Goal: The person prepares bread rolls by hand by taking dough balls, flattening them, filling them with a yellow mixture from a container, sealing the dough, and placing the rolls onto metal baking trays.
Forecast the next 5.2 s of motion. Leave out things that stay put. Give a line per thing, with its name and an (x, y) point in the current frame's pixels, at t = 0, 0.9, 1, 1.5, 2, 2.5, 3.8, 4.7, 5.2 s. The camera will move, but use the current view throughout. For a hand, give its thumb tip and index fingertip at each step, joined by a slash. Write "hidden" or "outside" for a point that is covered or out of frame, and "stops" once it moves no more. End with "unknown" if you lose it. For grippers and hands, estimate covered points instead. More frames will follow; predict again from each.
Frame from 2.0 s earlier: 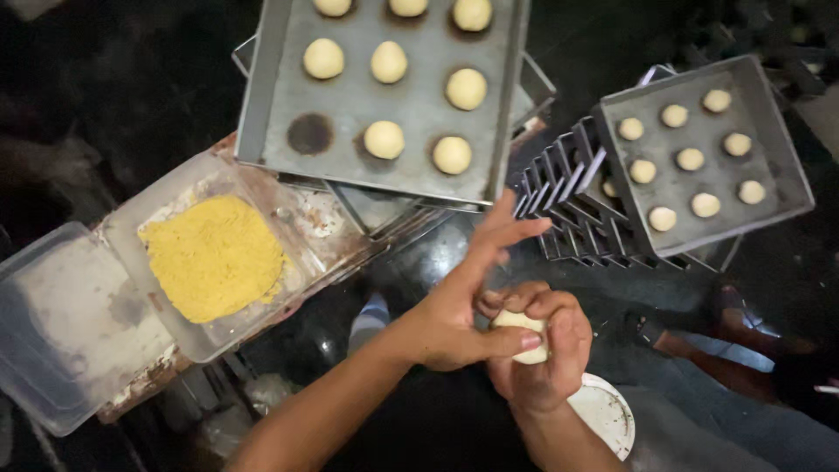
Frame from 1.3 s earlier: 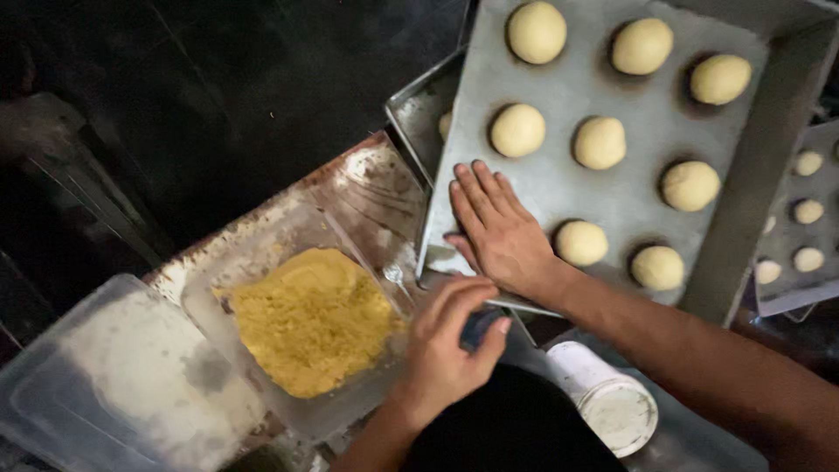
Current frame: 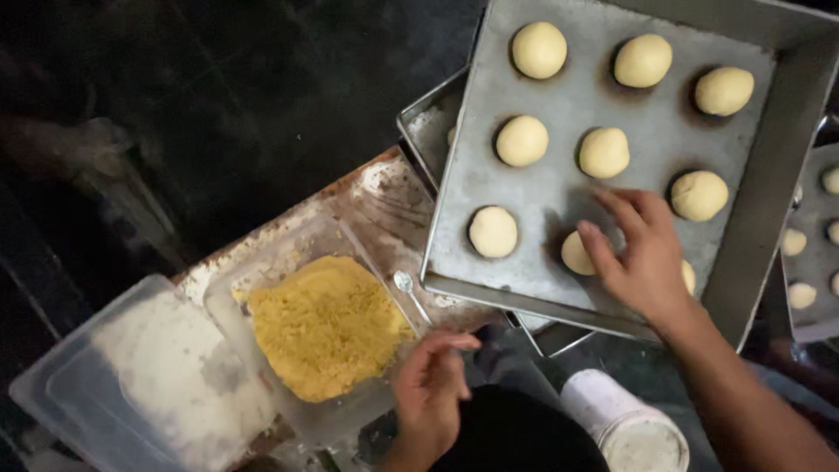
pale dough ball: (581, 252) (406, 398) (358, 400) (305, 373) (318, 376) (440, 369) outside outside (657, 380)
left hand: (458, 352)/(466, 331) (435, 396)/(405, 374) (387, 388)/(352, 377) (319, 367)/(288, 352) (337, 372)/(313, 352) (460, 358)/(445, 329) outside outside (567, 386)/(551, 334)
right hand: (582, 227)/(597, 190) (411, 367)/(408, 355) (366, 348)/(361, 332) (301, 326)/(283, 310) (330, 372)/(324, 366) (457, 396)/(454, 383) outside outside (646, 347)/(620, 335)

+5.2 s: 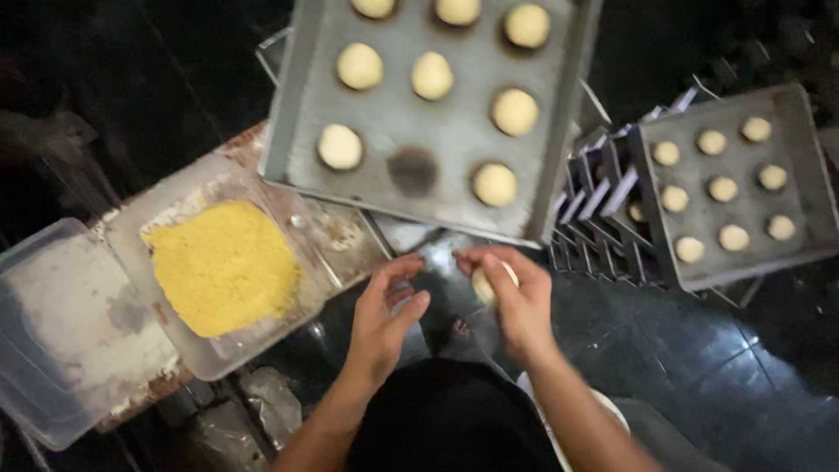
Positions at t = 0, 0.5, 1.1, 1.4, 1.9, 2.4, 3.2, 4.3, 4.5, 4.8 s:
pale dough ball: (493, 281) (460, 221) (427, 160) stops
pale dough ball: (494, 184) (494, 184) (494, 184) (494, 184) (470, 279) (411, 345) (224, 328) (327, 279) (323, 271) (323, 322)
left hand: (424, 294)/(417, 259) (368, 252)/(367, 227) (326, 197)/(323, 179) (326, 255)/(316, 231) (453, 262)/(446, 256) (439, 355)/(427, 326) (240, 322)/(203, 312) (330, 277)/(309, 257) (339, 268)/(318, 239) (334, 319)/(325, 268)
right hand: (485, 256)/(470, 252) (401, 193)/(402, 143) (339, 185)/(337, 146) (381, 158)/(380, 138) (478, 280)/(487, 265) (409, 374)/(416, 349) (274, 227)/(270, 218) (336, 265)/(335, 263) (334, 314)/(331, 300) (330, 332)/(340, 301)

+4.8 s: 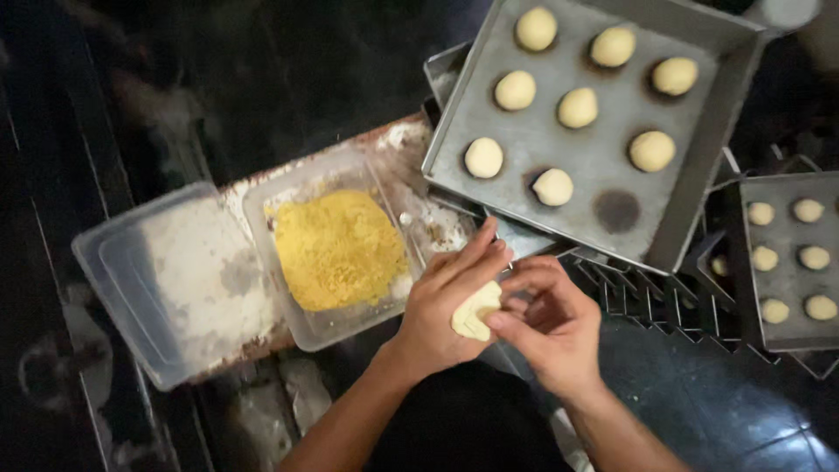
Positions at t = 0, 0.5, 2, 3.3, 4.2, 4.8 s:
pale dough ball: (477, 312) (391, 457) outside (668, 225) (618, 183) (618, 183)
pale dough ball: (652, 151) (652, 151) (652, 151) (652, 151) (665, 149) (543, 332)
left hand: (494, 311)/(506, 260) (415, 454)/(423, 446) outside (587, 238)/(584, 211) (558, 192)/(550, 188) (550, 319)/(536, 301)
right hand: (494, 321)/(509, 295) (440, 467)/(441, 451) outside (648, 217)/(648, 206) (656, 150)/(681, 124) (575, 287)/(549, 299)

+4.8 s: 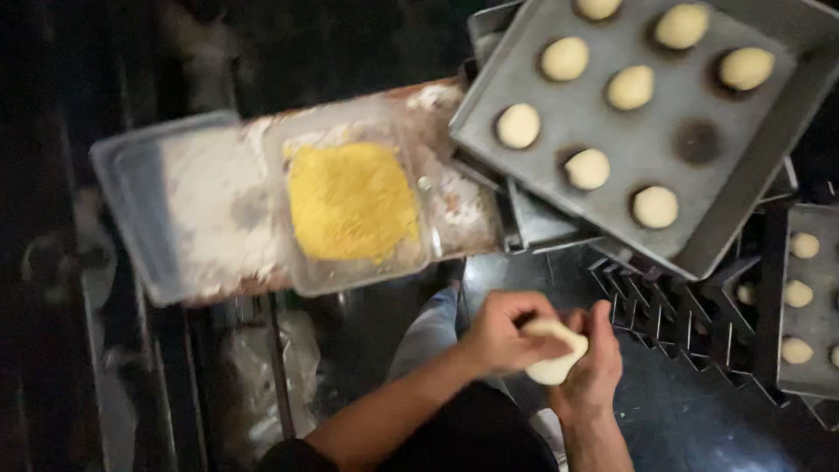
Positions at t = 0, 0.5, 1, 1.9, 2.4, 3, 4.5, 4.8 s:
pale dough ball: (554, 351) (396, 309) (317, 246) (386, 236) (413, 269) (281, 388) outside (739, 245)
left hand: (565, 339)/(552, 317) (427, 311)/(399, 284) (338, 248)/(318, 224) (400, 246)/(393, 216) (439, 272)/(428, 222) (322, 370)/(325, 334) outside (665, 249)/(667, 207)
right hand: (597, 311)/(566, 317) (430, 275)/(433, 256) (399, 205)/(389, 187) (398, 237)/(402, 226) (429, 265)/(434, 249) (317, 383)/(322, 366) outside/(820, 463) (723, 227)/(706, 226)

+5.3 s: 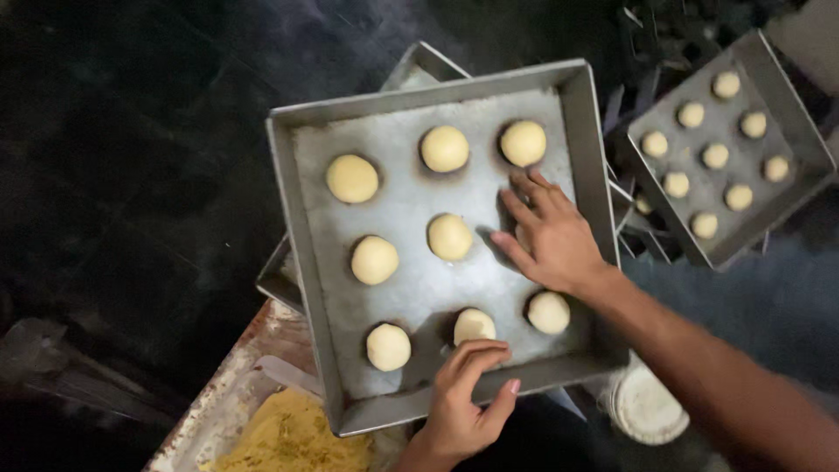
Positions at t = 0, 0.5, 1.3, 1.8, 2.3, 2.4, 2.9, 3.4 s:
pale dough ball: (524, 237) (552, 245) stops
pale dough ball: (450, 237) (500, 423) outside outside outside outside outside outside
left hand: (512, 377)/(505, 351) (469, 397)/(464, 399) outside outside outside outside outside outside
right hand: (497, 241)/(507, 194) (511, 406)/(497, 400) (335, 419)/(322, 400) (311, 413)/(297, 411) outside outside outside outside

